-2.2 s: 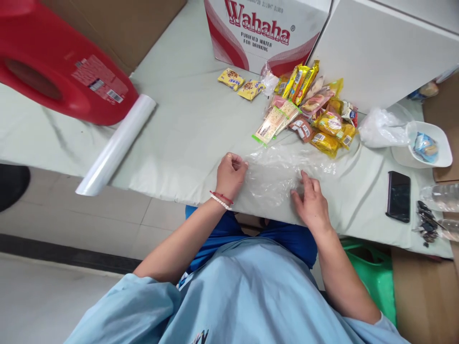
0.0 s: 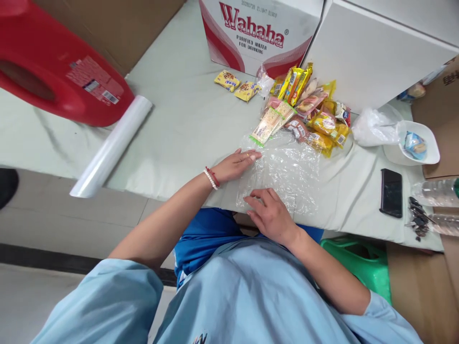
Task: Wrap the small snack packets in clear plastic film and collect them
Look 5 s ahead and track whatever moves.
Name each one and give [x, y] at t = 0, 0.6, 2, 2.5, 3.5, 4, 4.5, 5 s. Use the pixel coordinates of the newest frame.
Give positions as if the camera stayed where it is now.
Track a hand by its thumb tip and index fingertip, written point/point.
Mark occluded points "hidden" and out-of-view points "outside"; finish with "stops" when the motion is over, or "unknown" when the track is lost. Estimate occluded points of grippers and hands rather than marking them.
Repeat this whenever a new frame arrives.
clear plastic film sheet: [283, 177] [290, 176] [288, 182] [289, 182] [273, 184] stops
green-edged cracker packets: [273, 120] [273, 120] [273, 120] [273, 120] [269, 121] [275, 117] [299, 102] [336, 178]
left hand: [255, 157]/[264, 157] [260, 164]/[264, 162] [250, 162]/[253, 164] [253, 166]/[258, 164] [257, 179]/[259, 161] stops
right hand: [249, 211]/[241, 201] [252, 194]/[247, 180] [243, 207]/[234, 191] [240, 207]/[235, 191] [269, 129]/[257, 127] [277, 116]/[272, 110] [296, 123]/[307, 110] [337, 184]/[347, 177]

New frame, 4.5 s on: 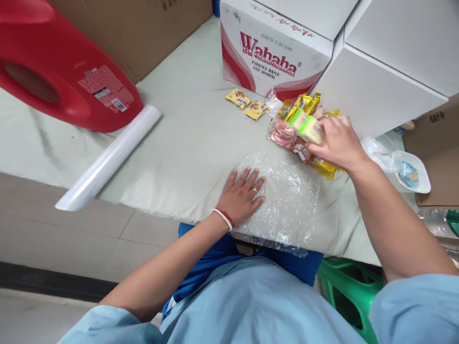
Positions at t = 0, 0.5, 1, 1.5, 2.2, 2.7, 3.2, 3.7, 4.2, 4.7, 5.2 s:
green-edged cracker packets: [307, 127] [337, 201] [336, 197] [349, 195] [344, 206] [357, 198] [272, 190] [273, 193] [274, 194] [279, 196] [279, 196]
left hand: [262, 198]/[265, 180] [261, 197]/[266, 179] [261, 197]/[266, 179] [262, 197]/[265, 179] [262, 196]/[264, 179] [261, 196]/[265, 179] [262, 197]/[264, 180] [256, 198]/[257, 177] [255, 197]/[259, 177] [241, 225]/[256, 203] [235, 215]/[239, 215]
right hand: [303, 147]/[314, 135] [339, 207]/[348, 200] [328, 204]/[342, 189] [353, 198]/[356, 188] [342, 208]/[350, 198] [343, 203]/[357, 191] [276, 200]/[271, 181] [278, 203]/[271, 183] [276, 205]/[271, 183] [303, 239]/[301, 219] [317, 235]/[308, 231]

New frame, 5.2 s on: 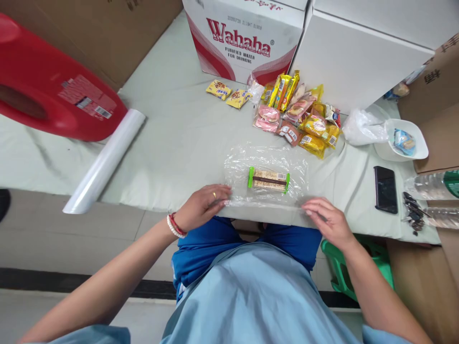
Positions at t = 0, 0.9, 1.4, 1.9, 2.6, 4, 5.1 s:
clear plastic film sheet: [266, 178] [267, 169] [269, 170] [264, 176] [269, 179] [272, 180] [278, 183]
green-edged cracker packets: [268, 181] [268, 181] [271, 180] [266, 179] [265, 181] [267, 180] [278, 183]
left hand: [226, 201]/[231, 202] [214, 153]/[217, 145] [267, 181]/[272, 176] [266, 183]/[264, 187] unknown
right hand: [308, 211]/[300, 209] [297, 158]/[293, 154] [271, 153]/[269, 151] [274, 182]/[265, 183] [271, 193]/[254, 190] [290, 175]/[294, 180] [296, 188]/[286, 188]

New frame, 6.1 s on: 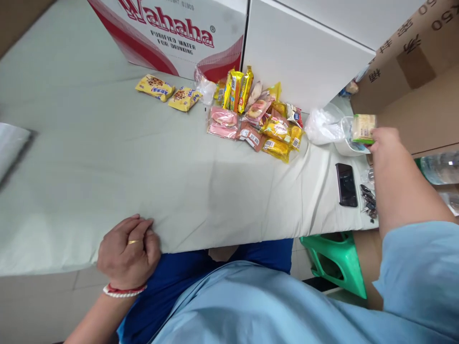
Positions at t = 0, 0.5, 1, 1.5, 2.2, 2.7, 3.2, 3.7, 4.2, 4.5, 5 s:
clear plastic film sheet: [364, 129] hidden hidden hidden [349, 136] stops
green-edged cracker packets: [364, 129] hidden hidden hidden [349, 136] stops
clear plastic film sheet: hidden hidden [337, 111] [347, 98] [236, 220] [231, 206] [230, 209] [227, 214] [242, 216] [232, 209] [227, 210]
left hand: [151, 231]/[157, 222] [148, 234]/[155, 224] [151, 234]/[156, 223] [152, 230]/[157, 225] [218, 221]/[218, 218] [212, 225]/[203, 226] [215, 231]/[218, 234] [197, 217]/[191, 211] [226, 209]/[227, 212] [184, 198]/[181, 203] [174, 206]/[179, 208]
right hand: [374, 120]/[371, 120] [350, 137]/[351, 137] [343, 118]/[341, 114] [347, 110]/[347, 105] [244, 219]/[249, 219] [258, 212]/[258, 210] [246, 208]/[244, 207] [260, 223]/[256, 223] [266, 226]/[262, 226] [279, 219]/[277, 219] [263, 197]/[261, 180]

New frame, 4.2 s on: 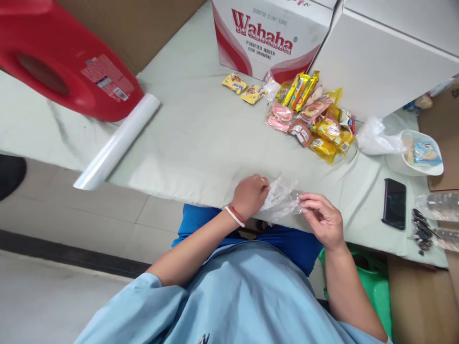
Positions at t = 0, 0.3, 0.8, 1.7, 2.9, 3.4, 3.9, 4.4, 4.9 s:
clear plastic film sheet: [281, 198] [277, 187] [277, 184] [276, 197] [279, 183] [267, 183] stops
left hand: [268, 188]/[268, 192] [246, 165]/[240, 170] [244, 166]/[243, 171] [280, 164]/[274, 164] [252, 173]/[255, 162] [249, 168]/[251, 150] unknown
right hand: [303, 211]/[301, 209] [316, 209]/[315, 208] [307, 184]/[308, 169] [298, 203]/[287, 203] [337, 193]/[331, 183] [309, 173]/[304, 165] [279, 115]/[286, 114] [273, 119]/[279, 118] [276, 125]/[279, 112]

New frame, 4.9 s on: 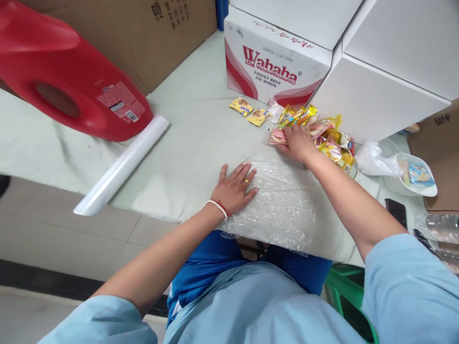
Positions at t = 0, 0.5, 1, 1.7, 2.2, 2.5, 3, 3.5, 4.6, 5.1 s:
clear plastic film sheet: [275, 203] [275, 203] [275, 203] [275, 203] [275, 203] [278, 196] [281, 186] [290, 185] [279, 194] [280, 194]
pink snack packets: [279, 138] [279, 187] [274, 189] [275, 189] [281, 193] [281, 193] [281, 193] [281, 193] [275, 192] [275, 192]
left hand: [256, 188]/[258, 171] [257, 188]/[258, 170] [257, 188]/[258, 170] [257, 188]/[255, 167] [237, 240]/[252, 226] [237, 221]/[242, 221] [250, 172]/[250, 173] [257, 189]/[267, 183] [250, 173]/[254, 170] [256, 177]/[255, 176]
right hand: [282, 146]/[284, 134] [279, 196]/[278, 179] [274, 197]/[272, 180] [278, 200]/[276, 182] [296, 255]/[297, 235] [311, 240]/[304, 237] [312, 193]/[310, 194] [293, 172]/[292, 158] [282, 198]/[271, 190] [281, 200]/[268, 194]

